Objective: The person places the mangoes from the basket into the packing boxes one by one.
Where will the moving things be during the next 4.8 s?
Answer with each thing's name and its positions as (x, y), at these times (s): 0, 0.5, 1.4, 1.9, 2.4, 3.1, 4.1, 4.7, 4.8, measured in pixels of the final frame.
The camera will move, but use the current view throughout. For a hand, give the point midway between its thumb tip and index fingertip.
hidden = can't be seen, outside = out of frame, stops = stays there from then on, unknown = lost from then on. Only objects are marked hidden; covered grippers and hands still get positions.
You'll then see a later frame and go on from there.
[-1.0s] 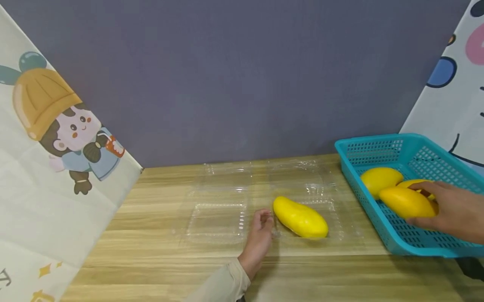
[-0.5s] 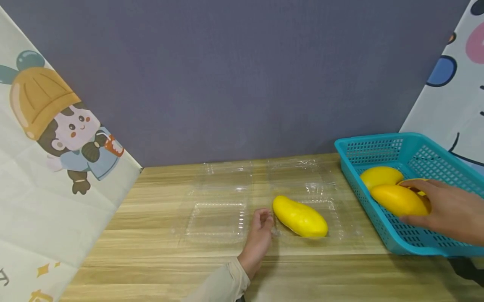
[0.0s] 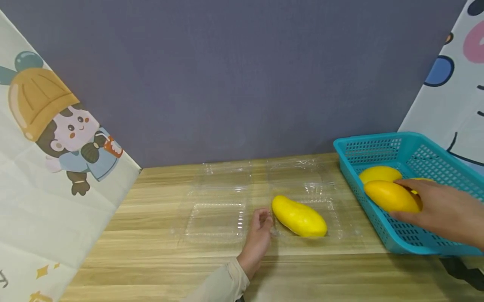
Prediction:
orange-yellow mango: (392, 197) (390, 196) (382, 193) (375, 188) (370, 188) (366, 189) (331, 203) (319, 209) (319, 209)
right hand: (403, 200) (401, 200) (388, 196) (381, 190) (377, 190) (373, 190) (332, 204) (322, 208) (322, 207)

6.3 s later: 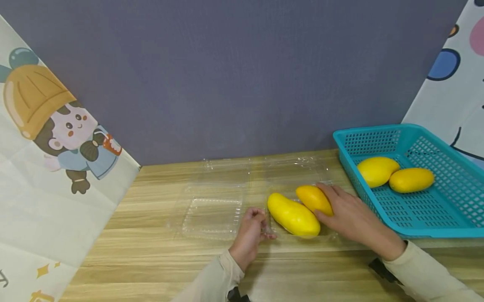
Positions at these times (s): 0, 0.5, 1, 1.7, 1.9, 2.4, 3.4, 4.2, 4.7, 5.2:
right hand: (319, 198) (318, 198) (317, 198) (318, 202) (320, 203) (319, 203) (320, 204) (320, 205) stops

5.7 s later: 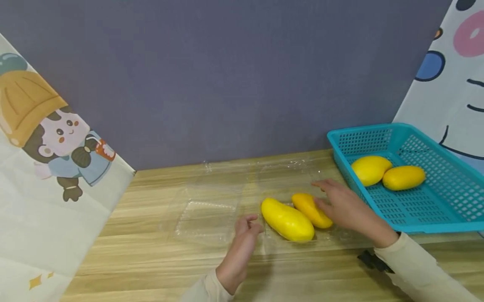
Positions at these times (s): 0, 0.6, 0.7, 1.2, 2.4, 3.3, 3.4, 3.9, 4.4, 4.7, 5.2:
left hand: (263, 222) (261, 194) (263, 194) (262, 186) (256, 175) (254, 169) (254, 167) (251, 160) (250, 168) (253, 174) (254, 187)
right hand: (315, 192) (319, 180) (320, 181) (321, 179) (327, 170) (331, 163) (331, 161) (335, 156) (335, 167) (338, 179) (338, 190)

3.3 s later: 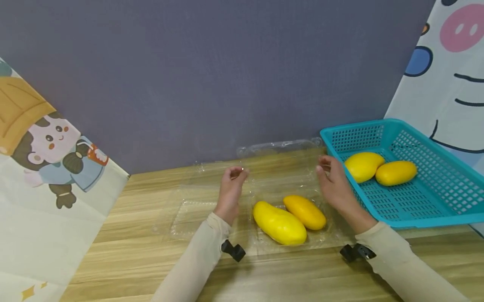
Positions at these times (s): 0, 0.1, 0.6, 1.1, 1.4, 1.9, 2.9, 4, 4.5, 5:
orange-yellow mango: (305, 212) (305, 212) (305, 212) (305, 212) (305, 212) (302, 203) (300, 195) stops
long bright yellow mango: (279, 224) (279, 224) (279, 224) (279, 224) (279, 224) (277, 212) (277, 205) stops
left hand: (248, 169) (247, 167) (244, 161) (243, 169) (246, 175) (247, 188) (250, 209) (264, 237) (256, 220) (257, 222)
right hand: (324, 161) (324, 159) (328, 154) (327, 165) (331, 177) (331, 188) (333, 209) (334, 221) (333, 220) (328, 207)

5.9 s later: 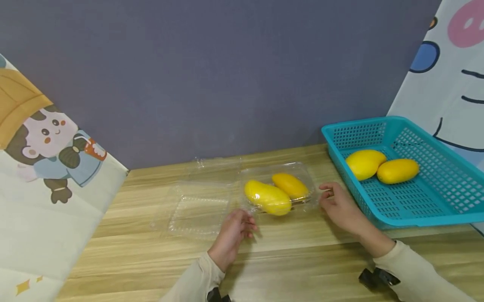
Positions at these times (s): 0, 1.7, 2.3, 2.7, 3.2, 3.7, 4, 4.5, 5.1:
right hand: (323, 195) (320, 209) (319, 209) (319, 209) (318, 208) (319, 208) (319, 208) (319, 207) (321, 200)

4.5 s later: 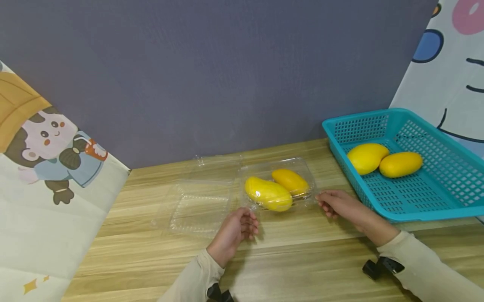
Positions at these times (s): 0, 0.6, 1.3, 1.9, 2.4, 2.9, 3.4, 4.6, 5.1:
orange-yellow mango: (290, 182) (290, 182) (290, 181) (290, 181) (290, 180) (294, 177) (298, 171) (299, 158) (299, 155)
clear plastic clamshell box: (278, 185) (278, 186) (277, 185) (278, 185) (278, 184) (283, 181) (287, 175) (288, 162) (287, 158)
long bright yellow mango: (268, 194) (268, 194) (268, 194) (269, 194) (269, 193) (274, 190) (278, 184) (281, 170) (281, 166)
left hand: (254, 214) (258, 220) (263, 206) (266, 205) (269, 203) (275, 199) (280, 192) (283, 175) (282, 169)
right hand: (321, 203) (322, 196) (302, 198) (296, 200) (293, 199) (298, 194) (302, 187) (305, 171) (306, 168)

